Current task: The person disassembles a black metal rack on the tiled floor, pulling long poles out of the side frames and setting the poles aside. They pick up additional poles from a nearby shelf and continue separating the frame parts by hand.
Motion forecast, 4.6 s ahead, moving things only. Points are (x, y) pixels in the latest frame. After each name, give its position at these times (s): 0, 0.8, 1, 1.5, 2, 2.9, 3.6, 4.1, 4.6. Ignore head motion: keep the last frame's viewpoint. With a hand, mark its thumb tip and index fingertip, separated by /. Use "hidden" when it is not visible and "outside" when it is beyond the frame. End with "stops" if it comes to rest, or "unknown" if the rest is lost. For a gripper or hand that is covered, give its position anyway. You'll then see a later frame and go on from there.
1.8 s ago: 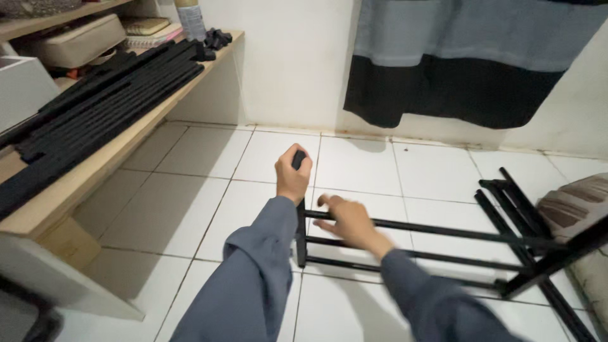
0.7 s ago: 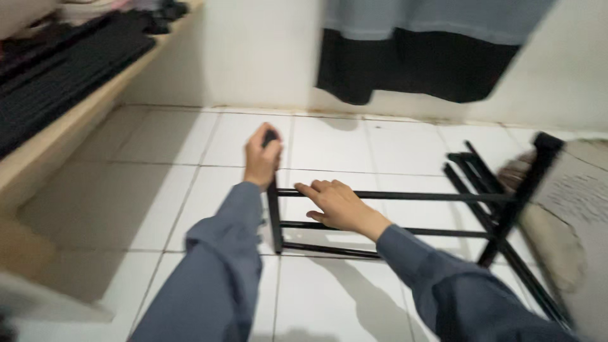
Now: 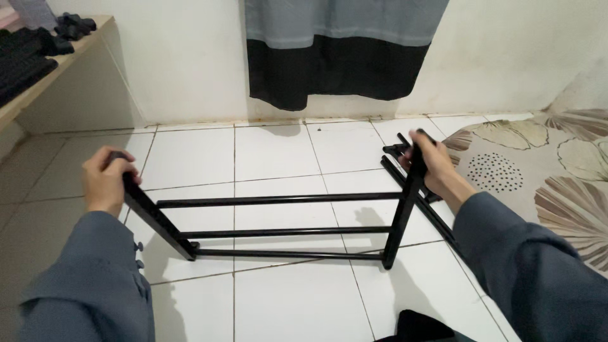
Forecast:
black rack side frame: (152, 214) (131, 216) (129, 210) (114, 236) (111, 232) (109, 232) (125, 216) (121, 222) (128, 216)
black rack side frame: (407, 204) (385, 193) (379, 183) (373, 180) (373, 183) (371, 181) (377, 180) (379, 184) (382, 186)
black metal pole: (280, 199) (279, 197) (252, 191) (240, 208) (238, 207) (239, 199) (251, 192) (248, 198) (252, 197)
black metal pole: (285, 231) (270, 227) (253, 220) (247, 230) (251, 228) (248, 227) (258, 218) (251, 227) (255, 227)
black metal pole: (290, 255) (272, 246) (232, 243) (248, 243) (257, 243) (249, 242) (255, 232) (243, 245) (245, 246)
left hand: (124, 167)/(130, 163) (203, 144)/(200, 125) (331, 204)/(342, 165) (356, 186)/(336, 199) (361, 190)/(359, 184) (358, 192)/(342, 190) (338, 187)/(345, 173) (346, 186)/(344, 187) (347, 190)/(341, 187)
right hand: (414, 130)/(411, 147) (396, 137)/(392, 137) (388, 125)/(382, 130) (377, 122)/(373, 128) (374, 122)/(372, 128) (376, 122)/(372, 126) (382, 121)/(378, 125) stops

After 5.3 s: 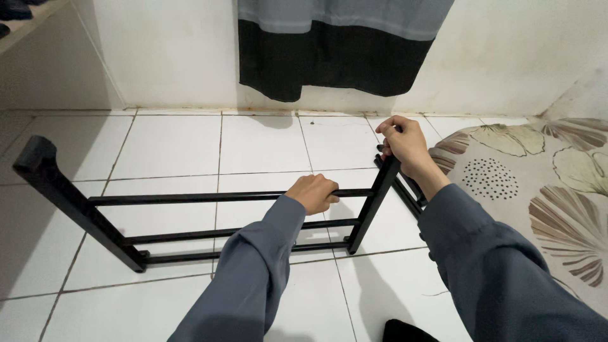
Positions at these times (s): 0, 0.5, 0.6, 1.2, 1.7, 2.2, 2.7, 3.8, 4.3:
black rack side frame: (84, 211) (89, 213) (87, 216) (92, 208) (95, 212) (92, 208) (96, 214) (76, 241) (94, 216)
black rack side frame: (376, 198) (378, 197) (377, 198) (377, 198) (378, 198) (377, 197) (383, 199) (378, 200) (389, 202)
black metal pole: (233, 197) (237, 197) (237, 200) (238, 196) (242, 200) (239, 196) (248, 181) outside (430, 47)
black metal pole: (233, 232) (239, 232) (233, 234) (237, 230) (238, 230) (237, 229) (276, 229) (242, 240) (259, 222)
black metal pole: (219, 255) (220, 256) (217, 257) (216, 252) (209, 253) (208, 253) (276, 251) (266, 253) (272, 228)
left hand: (336, 201)/(330, 197) (339, 199)/(333, 191) (336, 199)/(331, 196) (333, 206)/(336, 178) (319, 209)/(331, 177) (327, 213)/(331, 182) (315, 147)/(310, 150) (261, 255)/(273, 224) (272, 220)/(274, 216)
right hand: (383, 127)/(378, 132) (383, 127)/(379, 132) (384, 128)/(378, 132) (385, 127)/(380, 132) (387, 127)/(382, 132) (389, 126)/(383, 131) (391, 124)/(387, 127) (450, 69)/(441, 72) (410, 102)/(412, 83)

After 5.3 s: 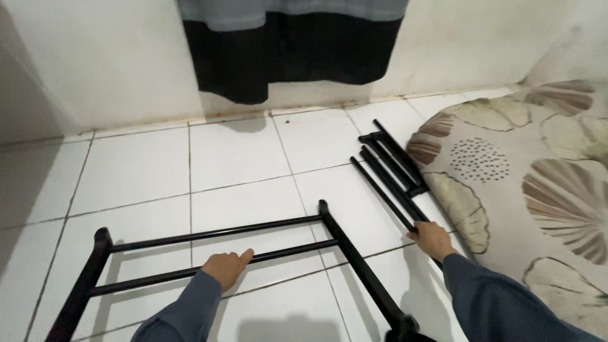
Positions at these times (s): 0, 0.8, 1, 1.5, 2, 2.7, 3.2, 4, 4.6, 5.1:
black rack side frame: (84, 290) (33, 304) (58, 267) (75, 277) (85, 302) (111, 312) (109, 327) (146, 287) (139, 303) (150, 297)
black rack side frame: (359, 266) (362, 226) (392, 187) (403, 215) (390, 258) (424, 223) (428, 249) (457, 258) (459, 282) (470, 284)
black metal pole: (404, 220) (352, 311) stops
black metal pole: (219, 267) (215, 235) (254, 198) (261, 236) (247, 263) (242, 265) (248, 282) (258, 264) (255, 279) (264, 274)
black metal pole: (219, 233) (208, 174) (244, 141) (270, 187) (261, 202) (291, 201) (299, 217) (325, 217) (325, 227) (334, 221)
left hand: (231, 267)/(247, 252) (219, 237)/(224, 222) (166, 228)/(150, 203) (20, 178)/(38, 177) (50, 206)/(67, 214) (86, 218)/(93, 226) (80, 219)/(92, 230) (140, 204)/(146, 205) (127, 224)/(136, 209) (139, 212)/(144, 214)
right hand: (405, 234)/(415, 231) (338, 200)/(347, 218) (377, 170)/(379, 189) (394, 217)/(391, 213) unknown

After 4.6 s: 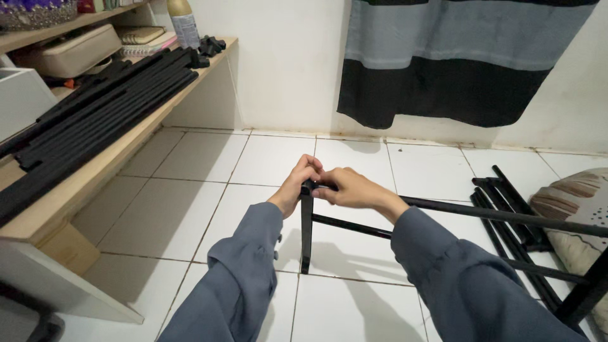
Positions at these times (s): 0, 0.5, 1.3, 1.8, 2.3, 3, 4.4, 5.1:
black rack side frame: (307, 228) (317, 227) (303, 220) (297, 217) (312, 148) (373, 180) (585, 228) (557, 238)
black rack side frame: (587, 293) (600, 300) (587, 300) (542, 269) (475, 291) (547, 325) (539, 288) (513, 275)
black metal pole: (389, 235) (395, 235) (386, 267) (401, 263) (371, 291) (416, 310) (401, 296) (382, 272)
black metal pole: (456, 209) (463, 210) (452, 217) (432, 208) (376, 245) (389, 267) (373, 266) (368, 245)
left hand: (315, 174)/(319, 168) (325, 168)/(324, 172) (294, 163)/(296, 167) (290, 169)/(290, 170) (270, 146)/(268, 128) (313, 176)/(311, 159) (354, 296)/(356, 292) (325, 282)/(347, 276)
right hand: (313, 193)/(316, 191) (326, 193)/(330, 182) (331, 189)/(342, 185) (330, 186)/(338, 180) (301, 235)/(305, 225) (319, 254)/(324, 233) (571, 268)/(597, 289) (541, 280)/(552, 257)

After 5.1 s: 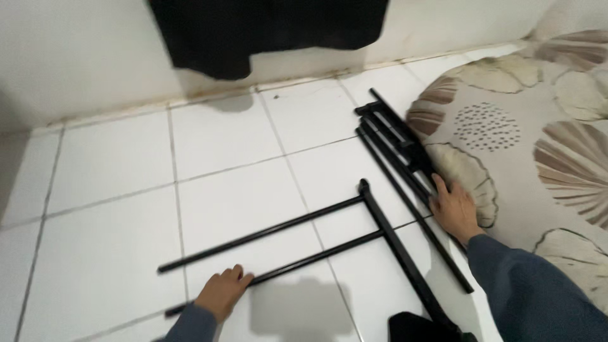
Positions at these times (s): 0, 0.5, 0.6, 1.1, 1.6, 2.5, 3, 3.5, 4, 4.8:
black rack side frame: (439, 190) (439, 241) stops
black rack side frame: (404, 261) (358, 298) (362, 275) (292, 245) (192, 300) (155, 304) (198, 298) outside (212, 295) (187, 292)
black metal pole: (280, 271) (230, 273) (226, 267) (138, 78) (192, 84) (356, 103) (297, 100) (248, 121) (263, 161) (283, 116)
black metal pole: (264, 233) (231, 225) (230, 213) (232, 25) (239, 60) (375, 86) (354, 73) (331, 84) (310, 159) (351, 134)
left hand: (227, 296)/(251, 276) (177, 291)/(203, 262) (169, 281)/(192, 255) (157, 177)/(78, 162) (226, 256)/(217, 244) (223, 236)/(223, 236) (268, 263)/(251, 246) (264, 297)/(263, 278) (254, 260)/(260, 245) (244, 243)/(249, 232)
right hand: (429, 202)/(435, 177) (357, 210)/(361, 205) (350, 205)/(360, 195) (333, 162)/(333, 174) (304, 159)/(345, 124) (269, 156)/(281, 159) (263, 158)/(268, 169) (257, 201)/(265, 210) (266, 196)/(279, 208) (266, 175)/(276, 193)

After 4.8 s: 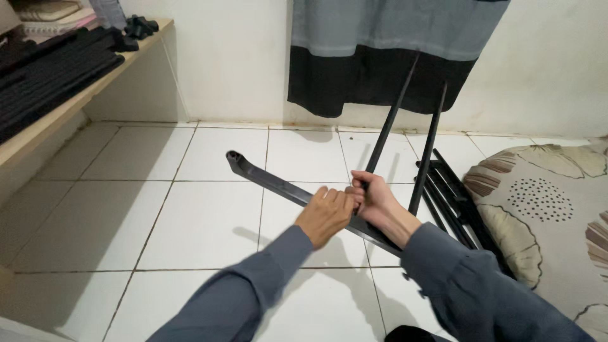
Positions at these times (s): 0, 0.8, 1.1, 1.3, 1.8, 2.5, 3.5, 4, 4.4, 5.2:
black rack side frame: (318, 204) (312, 201) (299, 187) (301, 180) (304, 185) (290, 198) (245, 180) (253, 203) (259, 208) (278, 220)
black metal pole: (387, 128) (372, 143) (367, 131) (337, 150) (422, 185) (439, 198) (384, 211) (424, 202) (423, 139) (415, 230)
black metal pole: (428, 147) (412, 164) (406, 165) (395, 154) (438, 138) (442, 153) (397, 178) (376, 189) stops
left hand: (334, 208)/(340, 201) (345, 215)/(345, 215) (316, 190)/(318, 188) (309, 183)/(301, 172) (317, 162)/(318, 171) (300, 153)/(301, 182) (237, 132)/(250, 159) (257, 159)/(263, 185) (267, 172)/(268, 197) (278, 174)/(285, 199)
right hand: (356, 170)/(361, 183) (361, 164)/(359, 177) (343, 161)/(344, 163) (395, 130)/(388, 112) (321, 175)/(319, 163) (324, 181)/(333, 176) (331, 172)/(332, 182) (397, 132)/(394, 127) (441, 113)/(440, 117) (433, 288)/(418, 285)

